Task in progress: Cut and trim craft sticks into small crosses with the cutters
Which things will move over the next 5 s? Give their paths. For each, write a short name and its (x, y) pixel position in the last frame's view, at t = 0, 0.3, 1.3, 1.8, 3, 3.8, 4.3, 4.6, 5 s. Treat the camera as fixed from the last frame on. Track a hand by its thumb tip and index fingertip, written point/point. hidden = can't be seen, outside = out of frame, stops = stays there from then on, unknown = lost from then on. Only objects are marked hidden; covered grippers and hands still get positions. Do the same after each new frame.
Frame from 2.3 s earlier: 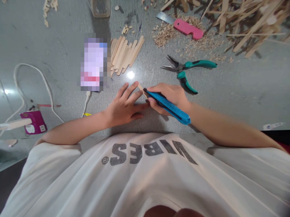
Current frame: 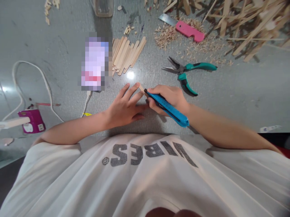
blue utility knife: (167, 107) (167, 108) (186, 94) (176, 101) (178, 95) (177, 96) (176, 100) (175, 99) (170, 102)
wooden craft stick: (144, 92) (144, 92) (146, 96) (143, 102) (143, 106) stops
left hand: (142, 115)/(147, 104) (143, 115)/(148, 104) (141, 111)/(145, 101) (143, 115)/(142, 102) (136, 99)/(135, 95) (137, 97)/(135, 100) (138, 98)/(137, 99) (138, 97)/(136, 100) (133, 100)/(130, 103)
right hand: (149, 99)/(146, 95) (149, 99)/(146, 95) (155, 96)/(158, 84) (149, 103)/(150, 92) (166, 97)/(159, 90) (151, 99)/(159, 93) (157, 99)/(158, 96) (155, 100)/(158, 94) (147, 114)/(159, 98)

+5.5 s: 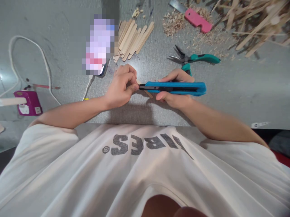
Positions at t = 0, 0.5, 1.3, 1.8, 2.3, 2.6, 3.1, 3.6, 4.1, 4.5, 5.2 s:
blue utility knife: (173, 88) (172, 87) (188, 83) (183, 92) (179, 91) (178, 93) (176, 95) (175, 97) (175, 98) (173, 100) (172, 100)
left hand: (135, 86)/(133, 89) (134, 85)/(132, 88) (142, 115)/(152, 98) (140, 115)/(153, 94) (140, 115)/(152, 96) (141, 116)/(153, 96) (140, 117)/(152, 96) (141, 116)/(152, 94) (143, 115)/(155, 87) (143, 115)/(154, 92) (143, 114)/(154, 92)
right hand: (154, 99)/(161, 86) (153, 98)/(160, 86) (173, 80)/(169, 69) (154, 91)/(157, 82) (151, 92)/(152, 83) (151, 92)/(153, 84) (151, 93)/(151, 86) (150, 94)/(149, 87) (150, 92)/(146, 89) (150, 92)/(148, 91) (151, 93)/(148, 93)

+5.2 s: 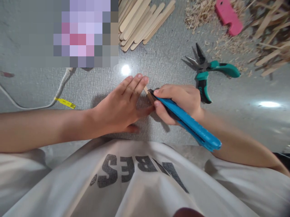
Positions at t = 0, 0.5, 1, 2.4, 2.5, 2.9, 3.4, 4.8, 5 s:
blue utility knife: (185, 119) (186, 120) (187, 122) (188, 120) (187, 119) (172, 126) (172, 126) (177, 126) (178, 126)
left hand: (138, 124)/(155, 100) (137, 124)/(157, 99) (137, 126)/(156, 100) (139, 126)/(155, 98) (140, 125)/(155, 98) (136, 126)/(151, 101) (135, 129)/(152, 101) (134, 128)/(155, 97) (134, 127)/(153, 96)
right hand: (155, 102)/(152, 102) (156, 103)/(151, 101) (156, 105)/(153, 104) (154, 103)/(153, 97) (155, 103)/(152, 98) (152, 106)/(146, 105) (154, 106)/(147, 105) stops

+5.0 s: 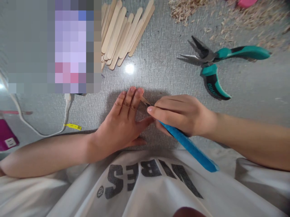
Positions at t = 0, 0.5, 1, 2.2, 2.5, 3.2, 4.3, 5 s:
blue utility knife: (184, 139) (184, 139) (187, 141) (209, 133) (207, 131) (207, 130) (199, 134) (197, 135)
left hand: (142, 135)/(154, 103) (140, 137)/(155, 105) (141, 137)/(157, 106) (143, 136)/(162, 103) stops
right hand: (154, 115)/(147, 118) (155, 116)/(148, 118) (156, 117)/(149, 120) (162, 113)/(156, 109) (160, 113)/(154, 108) (158, 113)/(152, 106) (158, 114)/(154, 111) (159, 114)/(153, 111)

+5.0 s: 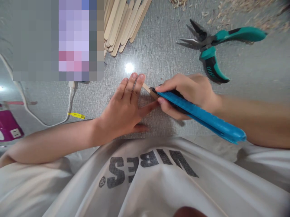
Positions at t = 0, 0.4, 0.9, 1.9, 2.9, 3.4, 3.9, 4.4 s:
blue utility knife: (198, 115) (198, 115) (202, 116) (198, 112) (194, 117) (187, 120) stops
left hand: (145, 124)/(163, 90) (145, 124)/(162, 88) (145, 123)/(160, 88) (144, 123)/(159, 90) (144, 122)/(161, 91) (144, 125)/(159, 94) (143, 127)/(159, 95) (143, 126)/(163, 92)
right hand: (161, 99)/(155, 95) (160, 99)/(155, 97) (160, 99)/(157, 94) (159, 98)/(156, 94) (160, 101)/(156, 100) (160, 102)/(154, 105) (159, 102)/(154, 104) (160, 102)/(162, 109)

